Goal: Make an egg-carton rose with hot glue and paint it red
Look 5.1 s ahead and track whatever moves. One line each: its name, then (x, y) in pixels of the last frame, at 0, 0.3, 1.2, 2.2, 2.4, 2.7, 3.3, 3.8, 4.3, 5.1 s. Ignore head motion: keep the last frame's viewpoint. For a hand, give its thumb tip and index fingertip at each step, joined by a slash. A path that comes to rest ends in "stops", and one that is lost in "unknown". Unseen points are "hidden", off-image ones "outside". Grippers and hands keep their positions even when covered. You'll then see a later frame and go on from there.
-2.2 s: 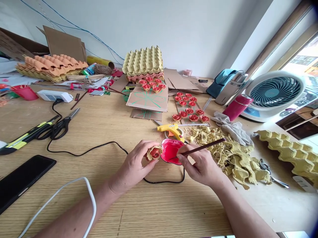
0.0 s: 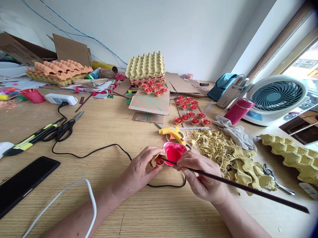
egg-carton rose: (158, 160) (157, 158) (156, 157) (150, 148) (151, 148) (152, 150) (153, 150) (157, 157) (159, 160) (159, 160)
long dark paintbrush: (234, 184) (239, 189) (238, 185) (228, 162) (228, 157) (230, 156) (232, 153) (206, 184) (189, 190) (191, 186)
left hand: (159, 163)/(166, 153) (158, 162)/(164, 151) (158, 162)/(162, 151) (156, 156)/(154, 142) (157, 156)/(154, 141) (159, 156)/(154, 142) (158, 157)/(156, 143) (161, 163)/(162, 150) (162, 168)/(165, 153) (161, 168)/(165, 152)
right hand: (185, 170)/(178, 170) (187, 171)/(180, 169) (189, 170)/(183, 170) (192, 154)/(186, 149) (193, 154)/(186, 150) (195, 153)/(188, 150) (193, 152)/(189, 154) (180, 159)/(173, 159) (170, 164)/(165, 166) (177, 160)/(174, 163)

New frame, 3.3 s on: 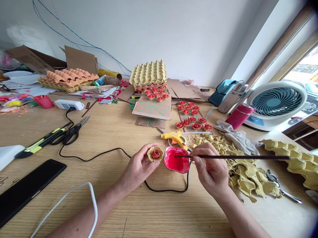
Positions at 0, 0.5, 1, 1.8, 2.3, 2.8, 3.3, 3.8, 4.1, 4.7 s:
egg-carton rose: (156, 154) (159, 161) (161, 164) (161, 164) (160, 161) (130, 135) (149, 148) (158, 159) (156, 154) (156, 155)
long dark paintbrush: (232, 157) (208, 188) (190, 194) (192, 190) (212, 170) (227, 153) (245, 155) (191, 188) (211, 154) (192, 148)
left hand: (160, 161)/(158, 147) (163, 167)/(164, 155) (165, 172)/(167, 157) (164, 172)/(167, 156) (161, 169)/(164, 154) (137, 137)/(133, 132) (153, 155)/(150, 141) (159, 164)/(161, 151) (160, 162)/(158, 147) (160, 164)/(158, 147)
right hand: (194, 157)/(190, 158) (181, 163)/(175, 163) (172, 168)/(167, 170) (179, 164)/(176, 167) (203, 146)/(200, 147) (225, 136)/(222, 137) (218, 136)/(217, 140) (180, 162)/(172, 161) (186, 155)/(180, 158) (179, 156)/(176, 159)

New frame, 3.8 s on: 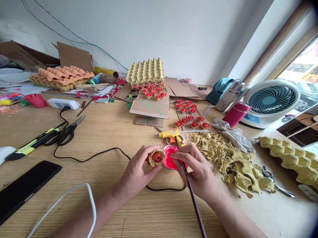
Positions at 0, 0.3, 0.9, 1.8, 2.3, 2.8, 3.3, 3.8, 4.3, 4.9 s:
egg-carton rose: (157, 158) (154, 154) (155, 154) (160, 161) (161, 162) (162, 163) (162, 164) (162, 164) (162, 163) (159, 160)
long dark paintbrush: (190, 186) (210, 152) (190, 147) (235, 166) (234, 169) (227, 174) (223, 173) (225, 175) (230, 175) (226, 157)
left hand: (158, 163)/(160, 150) (158, 161)/(157, 146) (159, 163)/(157, 146) (160, 168)/(163, 155) (162, 169)/(165, 156) (164, 171)/(166, 156) (164, 171)/(167, 157) (163, 171)/(166, 156) (164, 170)/(166, 156) (160, 168)/(163, 154)
right hand: (179, 161)/(171, 160) (185, 154)/(178, 156) (178, 155)/(174, 158) (194, 161)/(184, 158) (189, 163)/(180, 161) (184, 166)/(177, 164) (181, 166)/(175, 165) (184, 167)/(176, 165) (186, 165)/(179, 164) (193, 153)/(185, 152)

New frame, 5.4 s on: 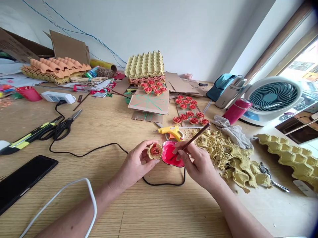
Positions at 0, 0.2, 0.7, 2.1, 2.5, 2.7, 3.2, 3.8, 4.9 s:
egg-carton rose: (155, 151) (156, 153) (156, 154) (160, 158) (159, 158) (160, 158) (159, 157) stops
long dark paintbrush: (190, 141) (189, 142) (193, 141) (230, 174) (235, 172) (226, 167) (235, 182) (237, 184) (239, 183)
left hand: (158, 159)/(157, 145) (158, 160)/(159, 146) (158, 161)/(160, 147) (162, 166)/(164, 151) stops
right hand: (180, 151)/(176, 152) (180, 152)/(175, 152) (183, 152)/(179, 153) (187, 164)/(179, 161) (190, 164)/(182, 160) (188, 164)/(180, 160) (188, 166)/(179, 164) (187, 167)/(179, 164) (189, 165)/(181, 163)

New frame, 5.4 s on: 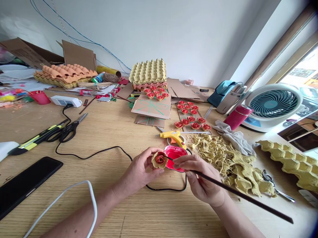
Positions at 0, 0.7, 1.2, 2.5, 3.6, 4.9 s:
egg-carton rose: (160, 160) (159, 160) (156, 154) (152, 150) (157, 159) (157, 158)
long dark paintbrush: (228, 188) (224, 194) (226, 168) (192, 145) (222, 184) (215, 193)
left hand: (164, 170)/(163, 155) (164, 169)/(163, 155) (162, 161)/(158, 148) (157, 158)/(154, 146) (157, 165)/(162, 150) (159, 166)/(161, 152)
right hand: (187, 172)/(180, 169) (185, 173)/(178, 170) (193, 161)/(185, 159) (182, 155)/(179, 158) (187, 172)/(177, 167) (187, 175)/(177, 173)

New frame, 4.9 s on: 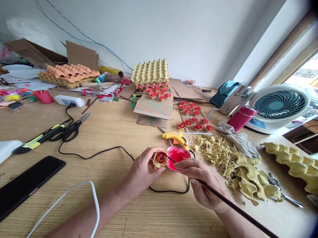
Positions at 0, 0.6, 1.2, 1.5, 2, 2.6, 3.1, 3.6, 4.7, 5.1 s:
long dark paintbrush: (221, 197) (226, 196) (227, 179) (202, 152) (193, 148) (243, 199) (222, 198) (223, 198) (228, 177) (229, 174)
right hand: (191, 178)/(181, 175) (192, 179)/(183, 175) (193, 171)/(186, 166) (189, 160)/(183, 162) (186, 158)/(184, 162) (199, 177)/(189, 173) (187, 177)/(178, 176) (190, 178)/(181, 176) (197, 170)/(189, 168) (198, 168)/(191, 166)

